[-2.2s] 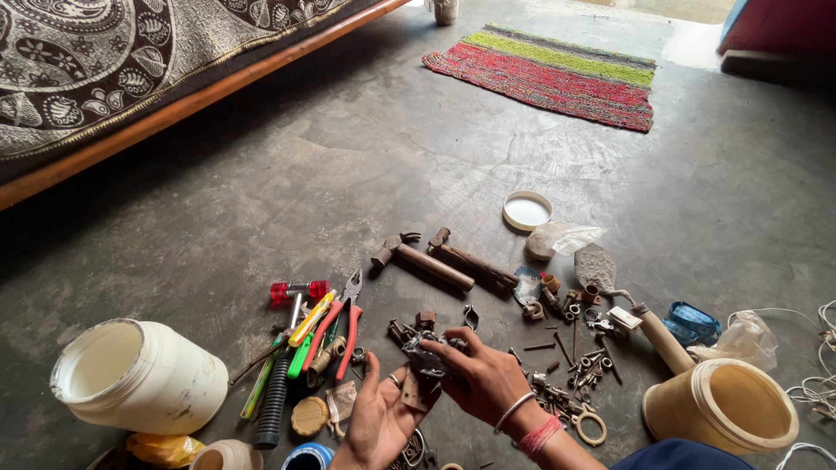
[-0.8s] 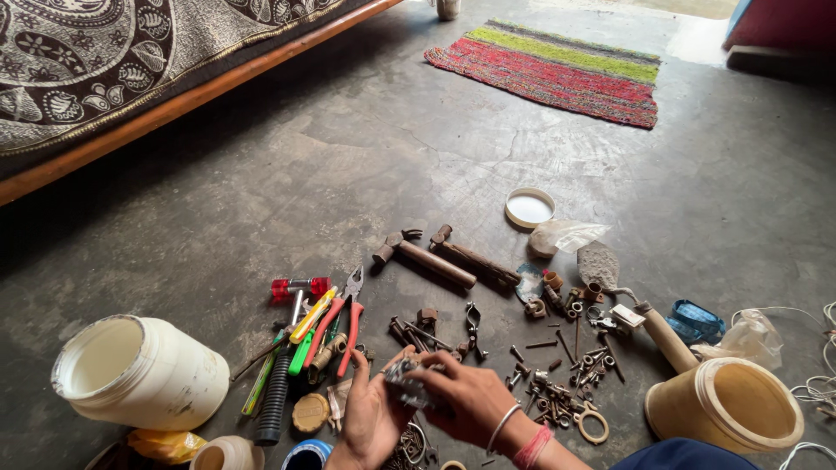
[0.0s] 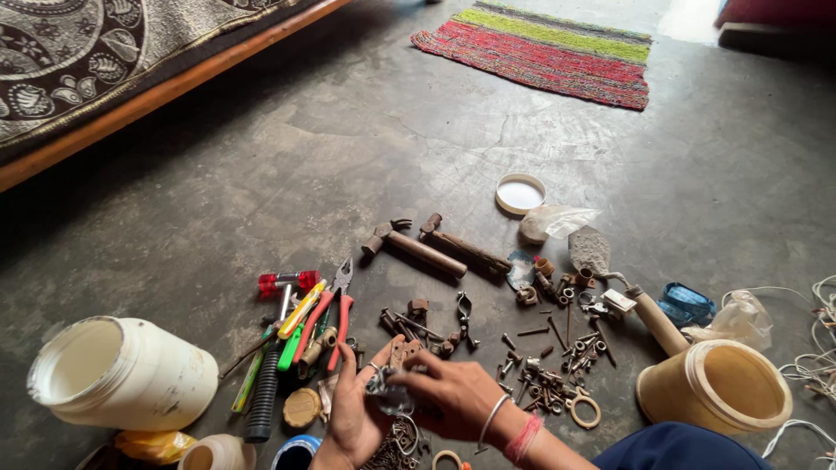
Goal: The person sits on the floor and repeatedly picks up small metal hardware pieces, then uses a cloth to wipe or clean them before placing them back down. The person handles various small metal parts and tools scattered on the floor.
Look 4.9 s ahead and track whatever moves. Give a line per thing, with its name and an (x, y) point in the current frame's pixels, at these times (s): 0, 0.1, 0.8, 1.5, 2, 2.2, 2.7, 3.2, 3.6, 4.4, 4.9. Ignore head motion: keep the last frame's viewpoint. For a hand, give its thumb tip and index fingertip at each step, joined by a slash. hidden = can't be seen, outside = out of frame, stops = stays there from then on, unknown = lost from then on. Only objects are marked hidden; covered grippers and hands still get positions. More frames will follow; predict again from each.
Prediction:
dark patterned cloth: (392, 389) (408, 367) (408, 360) (431, 360) (428, 384) (453, 412) (471, 396) (570, 287) (568, 344) (462, 380) (451, 369)
rusty metal hinge: (404, 354) (398, 343) hidden hidden (402, 373) (405, 369) (441, 329) (443, 322) stops
left hand: (336, 342)/(401, 337) (339, 345)/(398, 332) (400, 380)/(398, 365) (395, 360)/(387, 349) (391, 358)/(391, 353) (390, 354)/(397, 351) (394, 367)/(393, 360) (383, 360)/(384, 353) (379, 360)/(382, 353) (430, 368)/(431, 376) (438, 384)/(424, 376)
right hand: (414, 415)/(395, 377) (419, 391)/(406, 353) (421, 388)/(398, 350) (431, 388)/(430, 358) (414, 399)/(436, 367) (413, 377)/(424, 351) (443, 348)/(449, 348) (550, 283)/(567, 269) (556, 333)/(583, 316) (463, 379)/(457, 357) (447, 377)/(438, 343)

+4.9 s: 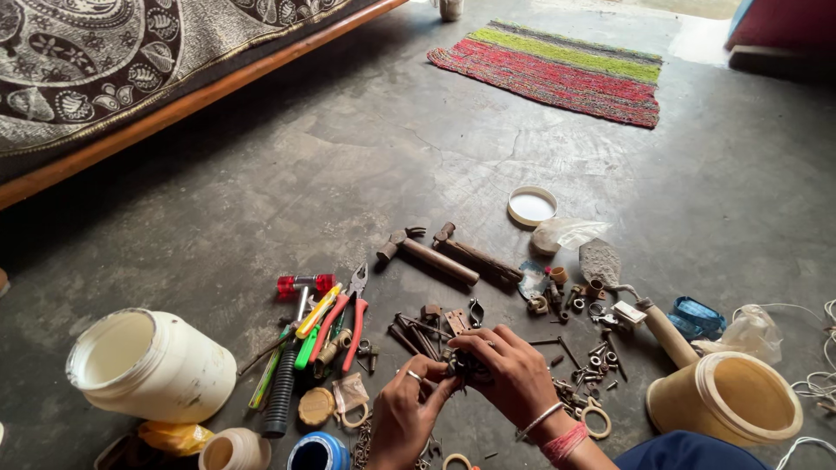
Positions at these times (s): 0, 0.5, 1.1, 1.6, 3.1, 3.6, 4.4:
dark patterned cloth: (468, 366) (467, 369) (483, 336) (475, 376) (462, 373) (453, 380) (451, 376)
long thin screw: hidden (445, 362) (439, 339) (426, 344) (443, 372) (433, 368) (415, 359)
left hand: (455, 380)/(441, 372) (445, 371)/(438, 354) (414, 348)/(423, 360) (422, 347)/(426, 347) (430, 380)/(425, 367) (437, 386)/(434, 368) (390, 346)/(396, 358)
right hand: (463, 373)/(456, 341) (464, 370)/(458, 343) (488, 345)/(485, 314) (461, 352)/(457, 329) (462, 386)/(461, 359) (450, 391)/(450, 365) (447, 381)/(436, 361)

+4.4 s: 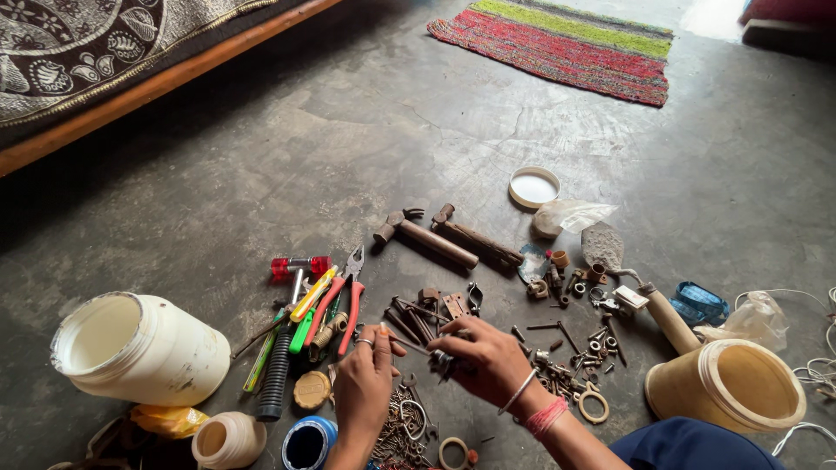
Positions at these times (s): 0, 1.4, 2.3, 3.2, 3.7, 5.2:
dark patterned cloth: (447, 360) (496, 343) (489, 341) (551, 278) (579, 327) (532, 348)
long thin screw: (410, 345) (463, 304) (466, 331) stops
long rusty nail: (568, 337) (568, 337) (568, 337) hidden hidden (417, 360)
left hand: (385, 330)/(391, 342) (394, 343)/(385, 330) (397, 345)/(393, 334) (394, 339)/(390, 327) (384, 342)/(380, 330) (422, 350)/(426, 354)
right hand: (443, 365)/(431, 346) (485, 321)/(494, 305) (477, 331)/(488, 314) (543, 288)/(549, 266) (578, 336)/(593, 321) (548, 304)/(519, 318)

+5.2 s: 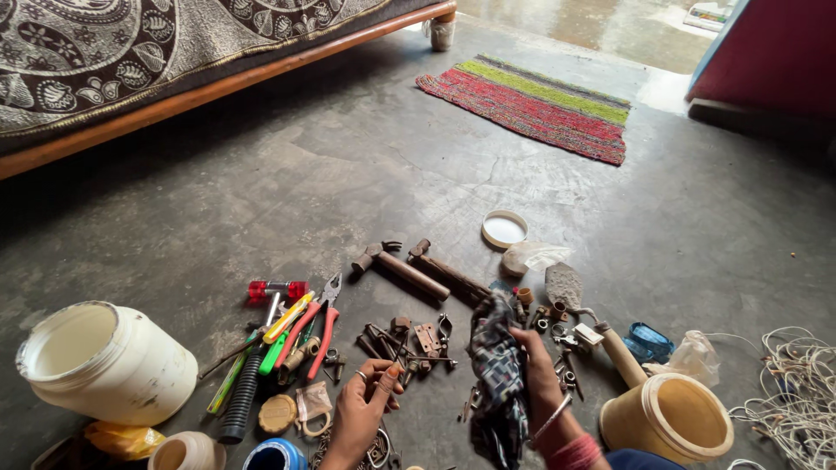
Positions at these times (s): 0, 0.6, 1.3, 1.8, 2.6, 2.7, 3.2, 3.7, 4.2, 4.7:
dark patterned cloth: (498, 372) (433, 374) (408, 362) (420, 370) (415, 370) (421, 370) (462, 354) (402, 391) (420, 394) (419, 380)
long rusty nail: (389, 380) hidden hidden hidden hidden hidden (394, 351) (388, 362) hidden hidden
left hand: (395, 370)/(399, 375) (420, 377)/(420, 387) (403, 381)/(399, 390) (418, 381)/(406, 387) (394, 375)/(392, 368) (400, 379)/(398, 366) (378, 359)/(378, 349) (375, 356)/(370, 356) (379, 362)/(374, 362) (394, 376)/(389, 369)
right hand: (514, 330)/(488, 344) (424, 380)/(424, 361) (415, 397)/(412, 349) (435, 378)/(424, 352) (426, 385)/(414, 349) (429, 379)/(421, 349) (443, 362)/(467, 335) (403, 419)/(405, 378) (417, 421)/(425, 380) (410, 406)/(424, 353)

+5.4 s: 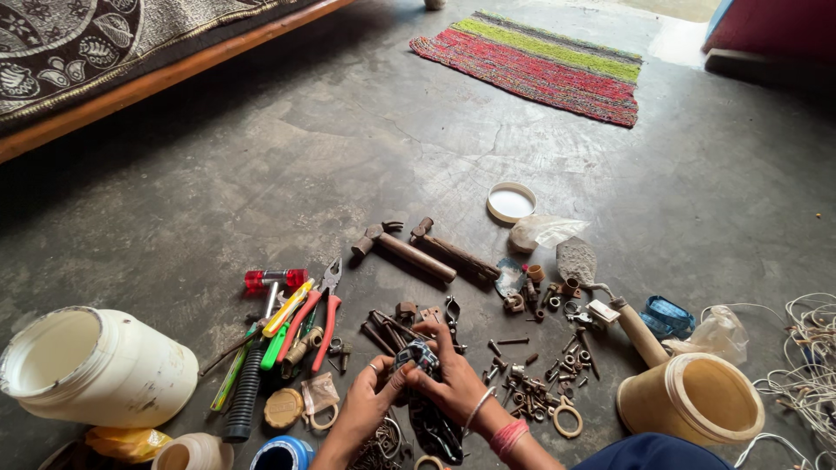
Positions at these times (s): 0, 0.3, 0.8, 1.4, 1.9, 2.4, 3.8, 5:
dark patterned cloth: (425, 379) (403, 369) (411, 372) (578, 320) (595, 356) (573, 346) (417, 382) (449, 379)
left hand: (408, 368)/(407, 371) (395, 363)/(397, 374) (386, 364)/(416, 361) (381, 360)/(385, 356) (380, 358)/(383, 355) (385, 363)/(390, 360) (399, 399)/(389, 427) (396, 417)/(389, 427)
right hand: (403, 376)/(420, 328) (390, 393)/(389, 337) (407, 403)/(390, 357) (565, 316)/(588, 295) (588, 344)/(606, 333) (547, 326)/(563, 315) (421, 423)/(419, 405) (446, 411)/(448, 397)

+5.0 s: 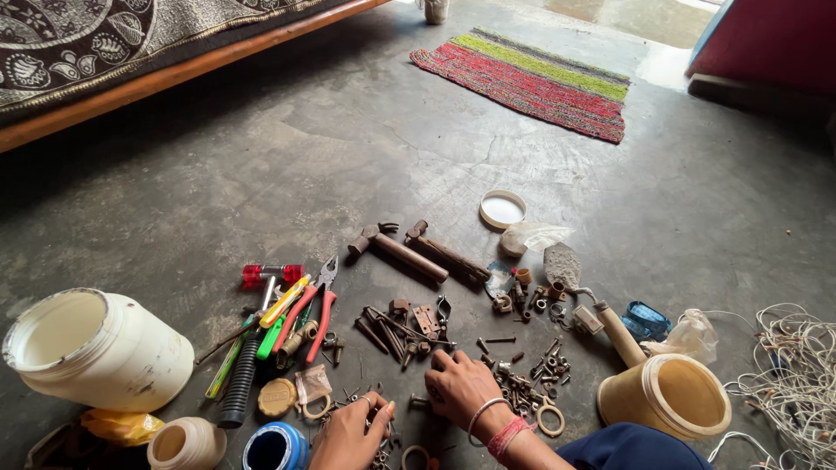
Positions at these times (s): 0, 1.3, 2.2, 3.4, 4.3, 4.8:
dark patterned cloth: (440, 372) (415, 360) (414, 357) (458, 331) (426, 357) (413, 356)
thin metal wire: hidden (396, 370) hidden (414, 362) (390, 385) hidden
left hand: (389, 406)/(382, 416) (391, 377)/(401, 387) (401, 376)/(409, 377) (407, 386)/(415, 359) (410, 390)/(414, 365) (403, 387)/(402, 357)
right hand: (437, 403)/(439, 388) (412, 381)/(408, 369) (402, 369)/(390, 351) (433, 323)/(442, 319) (402, 360)/(411, 335) (394, 374)/(396, 343)

